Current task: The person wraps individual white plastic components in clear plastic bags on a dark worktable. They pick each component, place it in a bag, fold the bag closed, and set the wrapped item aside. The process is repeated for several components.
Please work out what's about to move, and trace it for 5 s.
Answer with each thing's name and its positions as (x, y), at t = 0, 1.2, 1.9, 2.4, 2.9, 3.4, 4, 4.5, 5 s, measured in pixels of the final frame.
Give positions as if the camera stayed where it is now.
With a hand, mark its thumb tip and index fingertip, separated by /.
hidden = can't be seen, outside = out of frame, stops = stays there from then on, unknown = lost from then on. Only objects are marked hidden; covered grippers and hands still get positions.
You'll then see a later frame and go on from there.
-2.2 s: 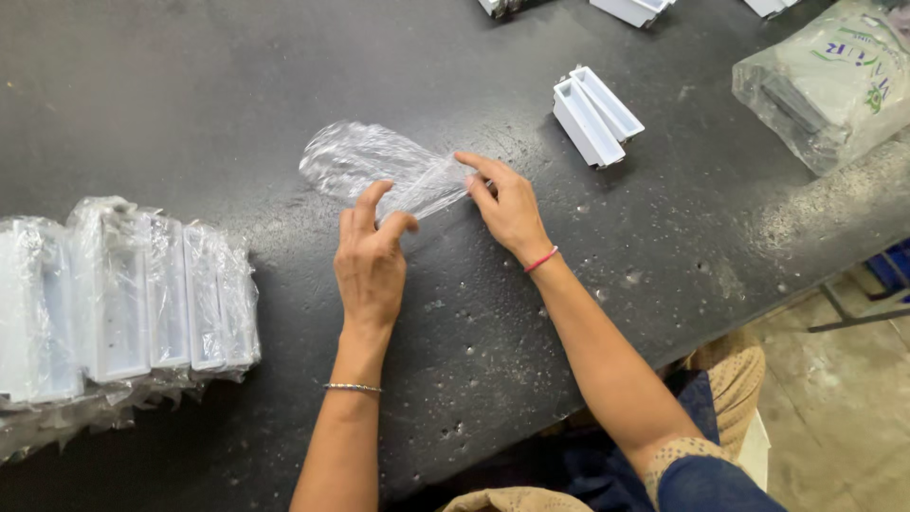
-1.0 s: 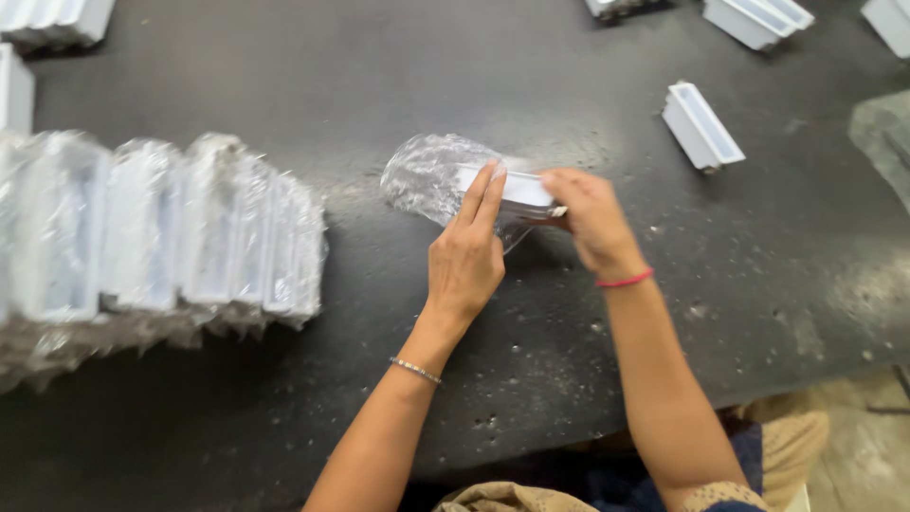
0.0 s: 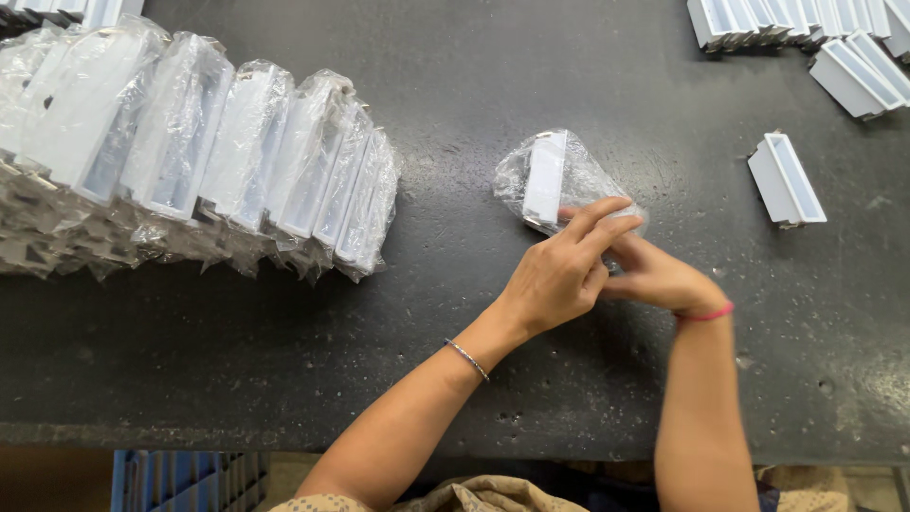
clear plastic bag: (562, 182) (552, 246) (561, 224) (560, 189) (568, 204) (572, 223) (583, 228) stops
white plastic component: (545, 181) (539, 276) (549, 255) (558, 236) (552, 246) (551, 253) (569, 239) (563, 238) (572, 243)
left hand: (596, 259)/(633, 213) (545, 250)/(512, 222) (556, 220)/(542, 188) (468, 148)/(449, 118) (542, 208)/(538, 207) (558, 222)/(538, 206) (562, 233)/(563, 208) (565, 265)/(593, 220) (567, 234)/(571, 193)
right hand: (586, 280)/(571, 216) (624, 199)/(624, 186) (572, 257)/(560, 222) (591, 237)/(584, 208) (585, 263)/(576, 223) (608, 211)/(606, 208) (618, 206)/(624, 199) (625, 248)/(625, 199) (593, 240)/(602, 218)

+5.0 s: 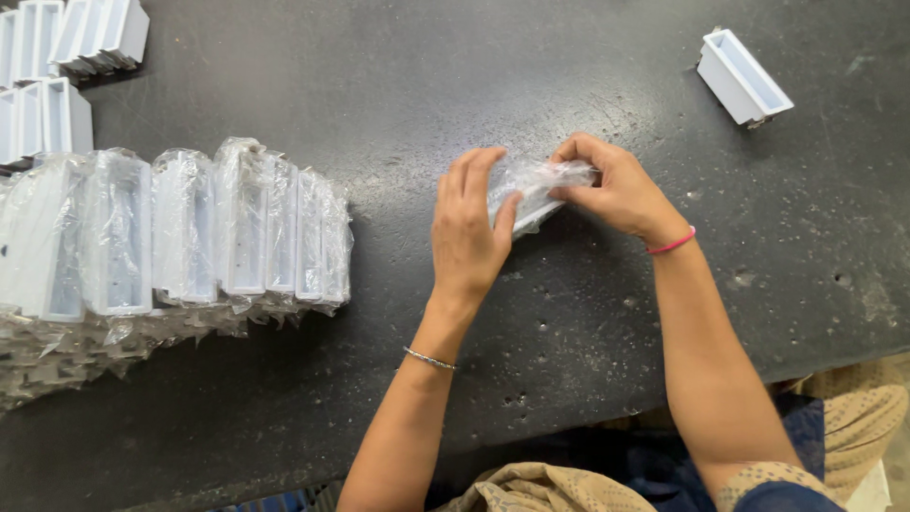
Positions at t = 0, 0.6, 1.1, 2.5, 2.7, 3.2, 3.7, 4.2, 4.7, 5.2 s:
clear plastic bag: (533, 189) (525, 189) (526, 209) (523, 204) (523, 206) (531, 199) (536, 199) (536, 202) (536, 200) (528, 199)
white plastic component: (523, 203) (507, 200) (507, 214) (515, 216) (517, 217) (525, 210) (532, 206) (530, 209) (532, 207) (524, 206)
left hand: (516, 197)/(504, 157) (522, 206)/(517, 198) (519, 216)/(499, 187) (517, 205)/(520, 158) (526, 206)/(515, 160) (543, 214)/(537, 153) (539, 209)/(543, 168) (534, 212)/(536, 174) (536, 210)/(538, 169) (532, 201)/(522, 168)
right hand: (552, 194)/(555, 169) (550, 170)/(551, 154) (560, 189)/(542, 171) (549, 174)/(552, 149) (549, 179)/(531, 163) (557, 175)/(535, 165) (553, 175)/(542, 163) (558, 193)/(539, 170) (547, 174)/(539, 167) (544, 178)/(526, 168)

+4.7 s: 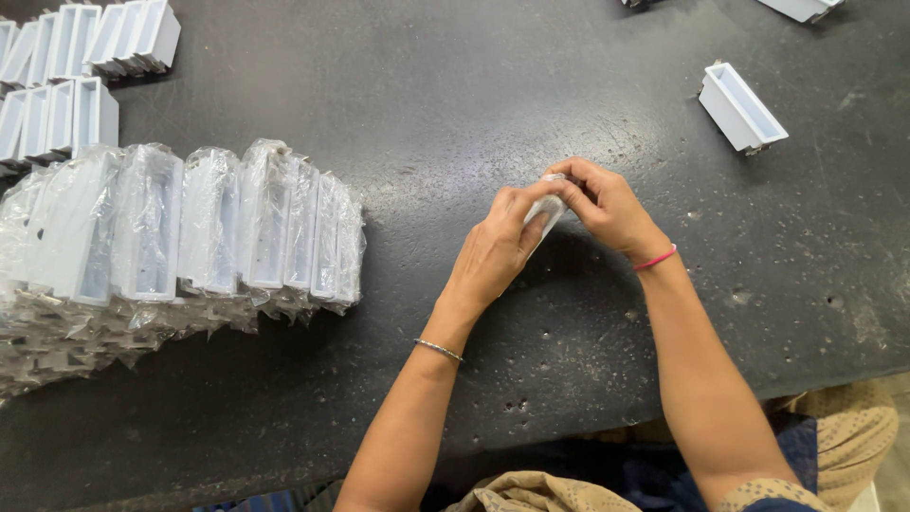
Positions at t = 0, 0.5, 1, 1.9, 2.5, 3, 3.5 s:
clear plastic bag: (545, 212) (537, 210) (553, 189) outside hidden hidden hidden
white plastic component: (540, 218) (533, 217) (552, 195) outside hidden hidden hidden
left hand: (544, 220)/(548, 182) (541, 212)/(533, 181) (555, 185)/(542, 160) outside outside (469, 304)/(443, 250) (638, 321)/(653, 272)
right hand: (556, 188)/(547, 181) (553, 191)/(535, 181) (562, 173)/(550, 162) (555, 170)/(539, 168) (571, 179)/(555, 175) outside (744, 502)/outside

